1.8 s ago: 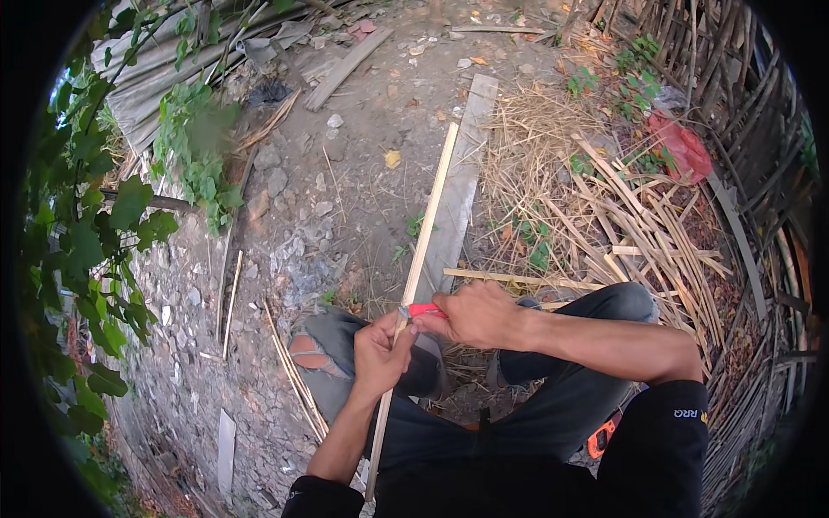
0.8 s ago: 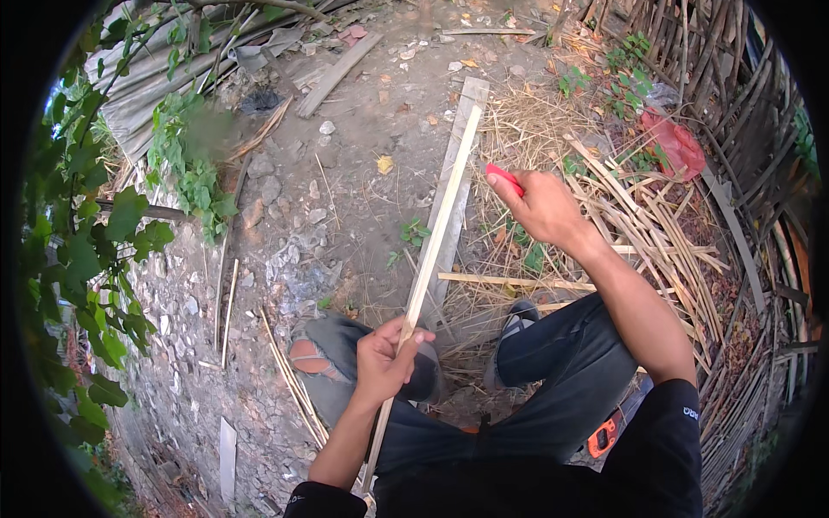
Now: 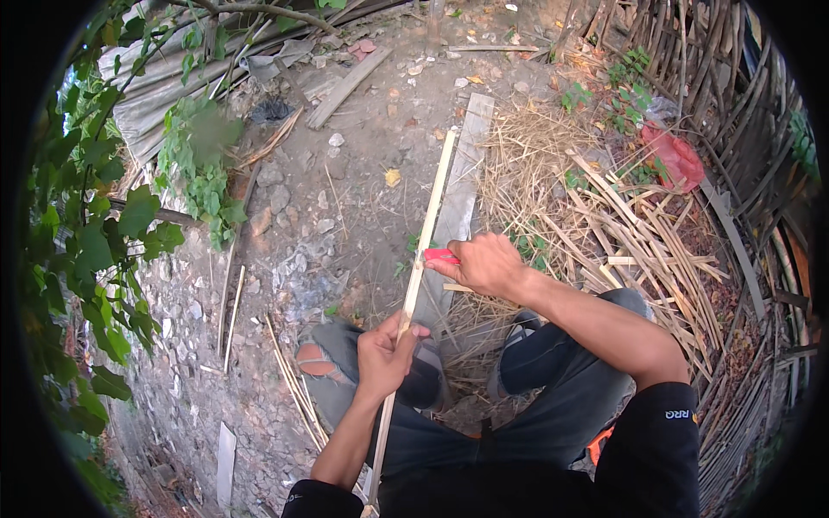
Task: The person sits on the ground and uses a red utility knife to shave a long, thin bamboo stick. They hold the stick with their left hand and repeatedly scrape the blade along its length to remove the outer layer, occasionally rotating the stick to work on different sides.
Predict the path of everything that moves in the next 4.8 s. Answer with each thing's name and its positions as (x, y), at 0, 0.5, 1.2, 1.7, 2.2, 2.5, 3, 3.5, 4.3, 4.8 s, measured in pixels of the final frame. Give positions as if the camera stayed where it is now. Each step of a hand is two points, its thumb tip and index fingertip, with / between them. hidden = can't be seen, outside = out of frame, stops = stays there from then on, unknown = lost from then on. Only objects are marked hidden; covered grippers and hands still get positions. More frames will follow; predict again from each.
long thin bamboo stick: (411, 298) (443, 321) (428, 306) (414, 301) (416, 320) (420, 314) (428, 295) (451, 270) (415, 269) (446, 292)
red utility knife: (442, 256) (552, 148) (480, 192) (432, 306) (478, 193) (579, 141) (468, 209) (511, 181) (441, 266) (600, 131)
left hand: (417, 329)/(421, 311) (428, 359)/(434, 342) (433, 358)/(430, 329) (410, 332)/(411, 303) (411, 345)/(414, 315) (410, 353)/(412, 319) (419, 327)/(425, 294) (426, 309)/(441, 282) (416, 306)/(407, 274) (430, 339)/(427, 306)
right hand: (437, 255)/(470, 258) (547, 140)/(561, 168) (455, 207)/(466, 223) (430, 313)/(460, 305) (481, 190)/(506, 206) (569, 133)/(578, 163) (441, 232)/(449, 248) (487, 189)/(504, 212) (432, 277)/(462, 274) (591, 122)/(595, 154)

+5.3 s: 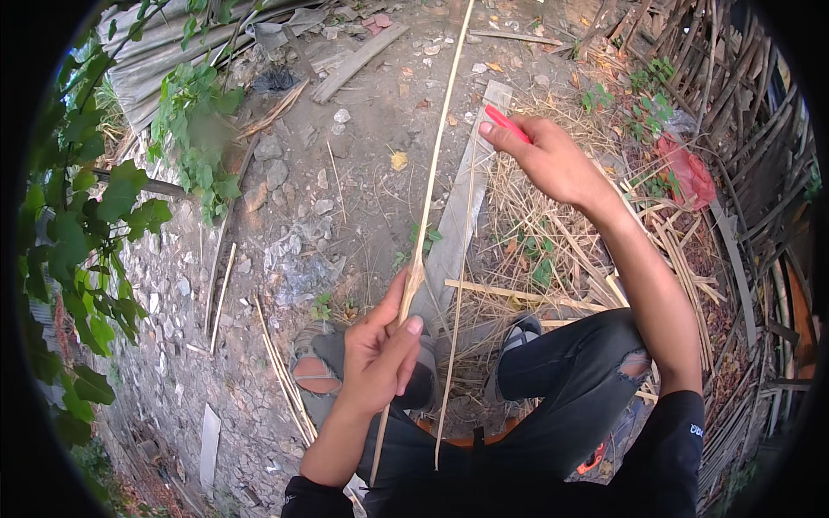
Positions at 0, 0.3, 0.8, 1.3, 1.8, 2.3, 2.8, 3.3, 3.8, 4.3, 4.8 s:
long thin bamboo stick: (418, 256) (340, 259) (457, 223) (430, 226) (436, 262) (428, 294) (420, 289) (482, 323) (469, 288) (427, 283) (460, 314)
red utility knife: (508, 126) (483, 227) (514, 247) (531, 204) (471, 257) (608, 148) (450, 282) (637, 150) (554, 176) (451, 294) (590, 121)
left hand: (410, 321)/(400, 274) (369, 300)/(370, 299) (485, 272)/(462, 268) (437, 245)/(434, 243) (445, 287)/(432, 246) (416, 350)/(418, 313) (415, 326)/(415, 285) (458, 370)/(470, 325) (449, 333)/(458, 293) (429, 314)/(433, 275) (444, 353)/(452, 309)
right hand: (493, 127)/(515, 156) (480, 240)/(511, 230) (506, 264)/(531, 254) (526, 217)/(546, 223) (463, 268)/(493, 273) (599, 142)/(601, 181) (443, 289)/(473, 287) (637, 142)/(610, 166) (533, 184)/(543, 204) (450, 304)/(476, 290) (591, 124)/(594, 162)

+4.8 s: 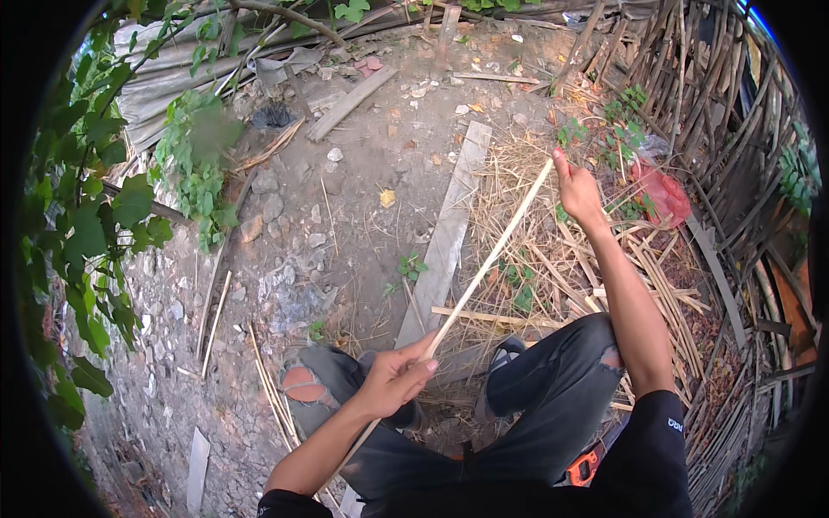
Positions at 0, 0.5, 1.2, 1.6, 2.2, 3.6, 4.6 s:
long thin bamboo stick: (447, 326) (461, 317) (461, 320) (485, 309) (439, 300) (416, 301) (430, 310)
red utility knife: (560, 157) (542, 178) (547, 181) (579, 181) (474, 252) (442, 307) (493, 228)
left hand: (433, 360)/(440, 323) (449, 345)/(462, 324) (437, 336)/(436, 335) (354, 306)/(344, 289) (429, 328)/(446, 305) (400, 319)/(415, 292) (411, 337)/(433, 318)
right hand: (560, 159)/(565, 193) (519, 185)/(530, 209) (520, 184)/(538, 210) (564, 168)/(567, 191) (449, 273)/(474, 277) (436, 314)/(461, 313) (472, 235)/(488, 250)

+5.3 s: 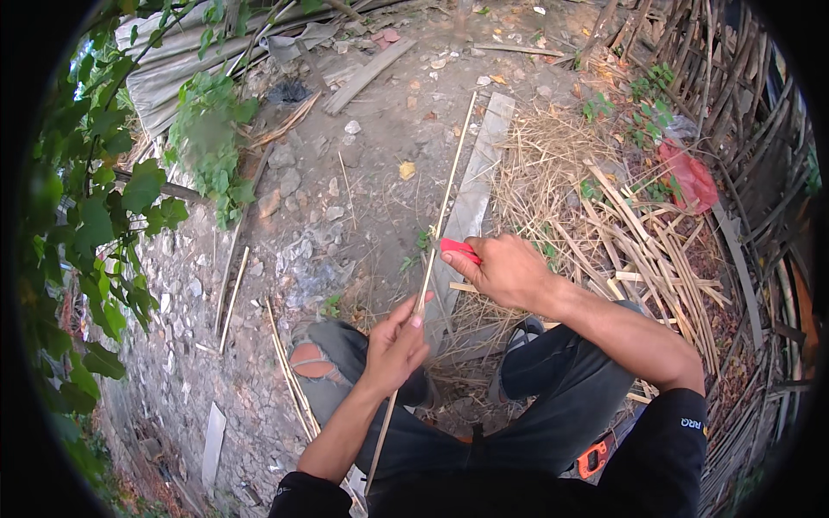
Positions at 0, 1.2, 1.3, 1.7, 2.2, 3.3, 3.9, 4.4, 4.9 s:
long thin bamboo stick: (422, 295) (433, 307) (444, 297) (431, 289) (421, 304) (436, 303) (440, 316) (451, 318) (441, 307)
red utility knife: (459, 251) (515, 173) (522, 165) (574, 156) (487, 199) (503, 218) (546, 137) (581, 147) (522, 190)
left hand: (416, 317)/(428, 294) (429, 332)/(437, 304) (440, 332)/(448, 304) (430, 324)/(428, 292) (415, 327)/(423, 302) (427, 339)/(430, 307) (427, 349)/(427, 317) (435, 355)/(439, 320) (425, 346)/(430, 313)
right hand: (444, 271)/(472, 270) (502, 170)/(525, 194) (525, 150)/(544, 182) (570, 157)/(575, 187) (469, 220)/(494, 227) (492, 226)/(516, 239) (542, 140)/(556, 184) (564, 143)/(556, 165) (505, 192)/(519, 212)

